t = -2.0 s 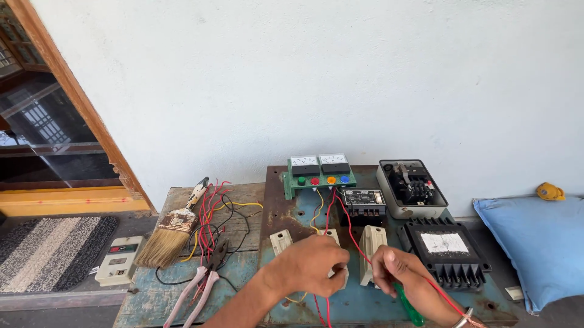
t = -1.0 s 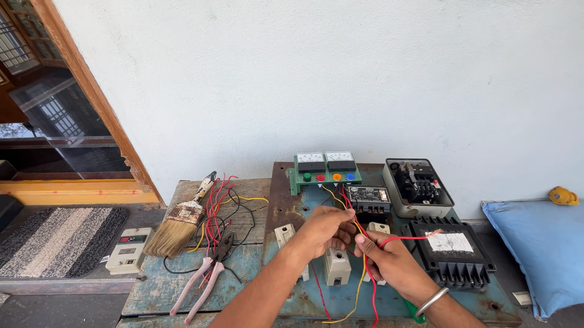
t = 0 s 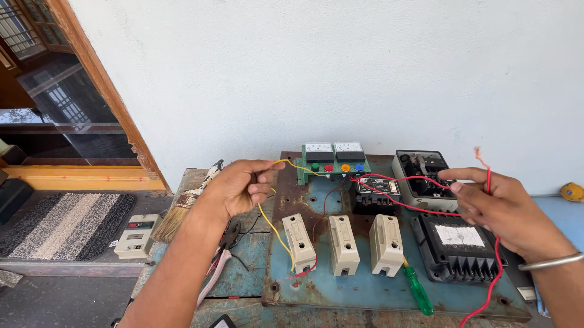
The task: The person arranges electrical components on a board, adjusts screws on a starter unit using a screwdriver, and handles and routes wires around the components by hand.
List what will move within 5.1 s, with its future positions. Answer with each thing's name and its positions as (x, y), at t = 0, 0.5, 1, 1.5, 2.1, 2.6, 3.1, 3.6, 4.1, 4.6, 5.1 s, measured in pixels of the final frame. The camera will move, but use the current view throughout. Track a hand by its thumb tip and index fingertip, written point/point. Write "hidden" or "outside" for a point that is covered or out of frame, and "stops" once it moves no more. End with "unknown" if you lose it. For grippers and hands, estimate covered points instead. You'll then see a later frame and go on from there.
yellow meter wire: (260, 202) (232, 176) (246, 199) (254, 197) stops
joined pair of red meter wires: (461, 200) (436, 220) (426, 226) (433, 202) (362, 245) (372, 248) (362, 250) (368, 256) (388, 244) (371, 261) (380, 260)
thin red meter wire: (315, 228) (315, 228) (315, 228) (315, 228) (315, 228) (318, 235) (320, 242) (323, 248) (326, 229) (316, 213) (312, 165)
left hand: (270, 163)/(281, 168) (224, 175)/(214, 182) (288, 215)/(301, 195) (325, 205)/(323, 199) (353, 172)/(340, 190) (338, 203)/(338, 201) (333, 199)/(337, 201) (326, 195)/(332, 189) (336, 200)/(330, 197) (328, 182)/(322, 189) (334, 157)/(331, 165)
right hand: (460, 188)/(445, 181) (434, 230)/(439, 224) (436, 240)/(422, 225) (438, 205)/(433, 197) (374, 257)/(370, 254) (379, 264)/(376, 250) (370, 242)/(368, 241) (388, 244)/(377, 246) (455, 223)/(440, 238) (390, 286)/(392, 297) (476, 264)/(428, 281)

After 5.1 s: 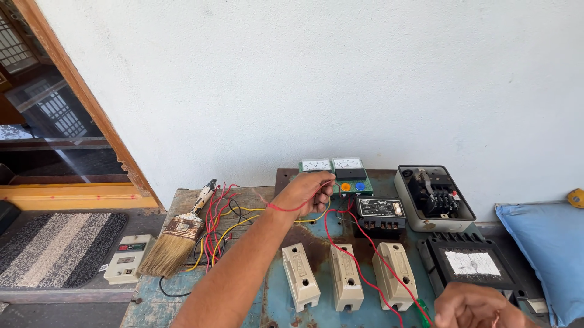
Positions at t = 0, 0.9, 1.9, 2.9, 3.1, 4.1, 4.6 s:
joined pair of red meter wires: (388, 290) (386, 320) stops
thin red meter wire: (310, 196) (397, 216) (413, 202) (407, 235) (406, 238) (390, 244) (392, 264)
left hand: (333, 176)/(329, 185) (353, 182)/(360, 185) (349, 227)/(335, 223) (362, 253)/(356, 247) (353, 256)/(351, 248) (357, 257)/(344, 250) (399, 262)/(394, 247)
right hand: (497, 299)/(441, 313) (413, 228)/(419, 204) (460, 222)/(445, 208) (453, 220)/(436, 215) (453, 222)/(435, 212) (415, 231)/(406, 225) (400, 259)/(394, 252)

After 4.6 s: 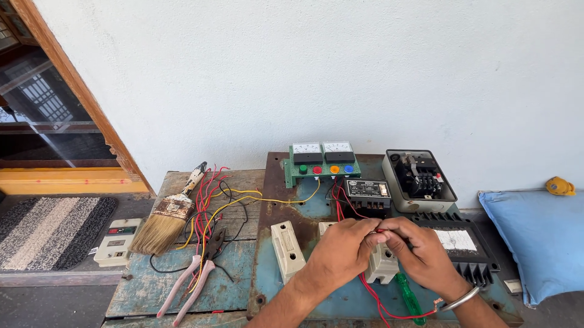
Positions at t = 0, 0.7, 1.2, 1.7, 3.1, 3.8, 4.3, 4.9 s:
thin red meter wire: (372, 228) (380, 213) (326, 227) (323, 227) (321, 228) (315, 225) (306, 216) (316, 270)
left hand: (383, 238)/(379, 224) (346, 242)/(347, 236) (362, 253)/(362, 260) (360, 280)/(363, 272) (356, 276)/(362, 261) (347, 273)/(358, 256) (347, 267)/(346, 249) (349, 196)/(350, 189)
right hand: (385, 236)/(379, 230) (397, 235)/(387, 236) (384, 255)/(383, 241) (382, 271)/(382, 266) (377, 273)/(379, 266) (374, 271)/(380, 267) (401, 257)/(395, 258) (396, 296)/(409, 276)

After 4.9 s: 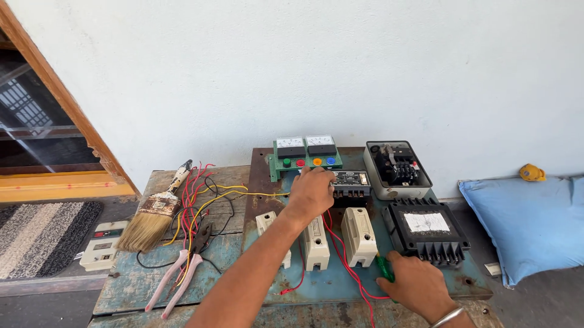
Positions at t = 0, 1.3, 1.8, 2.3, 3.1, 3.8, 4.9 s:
green-handled screwdriver: (384, 267) (382, 151) (365, 151) (344, 152) (335, 150) (342, 147) (352, 154)
thin red meter wire: (302, 260) (300, 274) stops
left hand: (331, 187)/(333, 181) (329, 203)/(323, 200) stops
right hand: (379, 282)/(391, 262) (421, 124)/(393, 139) (391, 126)/(371, 146) (355, 124)/(352, 136) (334, 133)/(341, 130) (332, 132)/(354, 129) (344, 135)/(369, 130)

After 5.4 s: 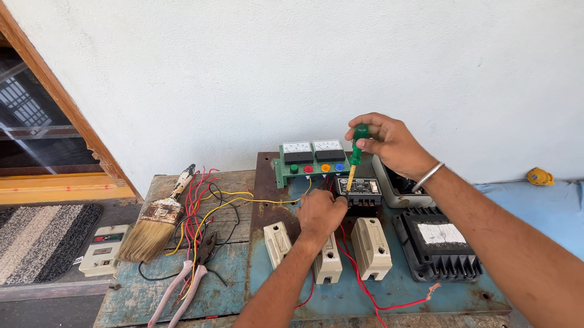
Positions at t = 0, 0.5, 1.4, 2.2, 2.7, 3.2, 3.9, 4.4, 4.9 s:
green-handled screwdriver: (356, 157) (438, 231) (405, 269) stops
yellow meter wire: (239, 200) (239, 200) (270, 203) (233, 200) stops
thin red meter wire: (312, 284) (309, 246) stops
pair of loose pink-red wires: (190, 214) (190, 214) (190, 214) (194, 215) (206, 188) (192, 212) (212, 180) (172, 163) (212, 217)
left hand: (340, 203)/(335, 215) (310, 174)/(305, 196) (274, 190)/(268, 192) (203, 199)/(194, 204) (207, 198)/(202, 191) (206, 185)/(194, 191) (237, 141)/(230, 143) (200, 73)/(200, 74) (247, 179)/(244, 179)
right hand: (358, 143)/(349, 128) (399, 186)/(393, 184) (385, 210)/(383, 203) (339, 237)/(346, 234) stops

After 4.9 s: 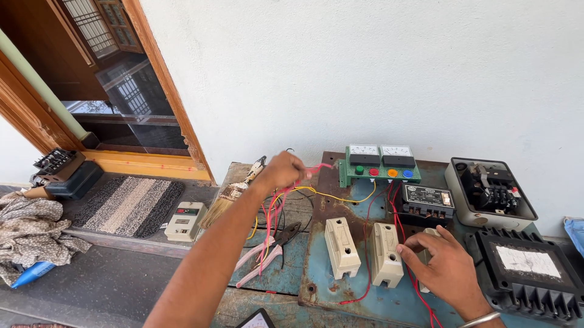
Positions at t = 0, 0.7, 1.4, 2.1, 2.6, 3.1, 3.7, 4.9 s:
pair of loose pink-red wires: (276, 205) (309, 237) stops
loose red wire: (269, 193) (269, 195) (272, 184) (297, 83) (402, 166) (443, 175) (502, 208) (462, 157)
loose red wire: (273, 204) (273, 208) (269, 197) (294, 87) (395, 177) (412, 201) (289, 153) (320, 174)
left hand: (310, 176)/(307, 176) (277, 189)/(260, 190) (281, 159)/(277, 165) (310, 81)/(311, 90) (370, 176)/(373, 187) (319, 184)/(313, 190) (268, 169)/(272, 176) (461, 203)/(464, 204)
right hand: (398, 247)/(408, 247) (398, 249)/(408, 248) (398, 245)/(410, 246) (412, 233)/(409, 231) (443, 193)/(430, 191) (575, 173)/(576, 169) (540, 222)/(529, 227) (462, 246)/(465, 236)

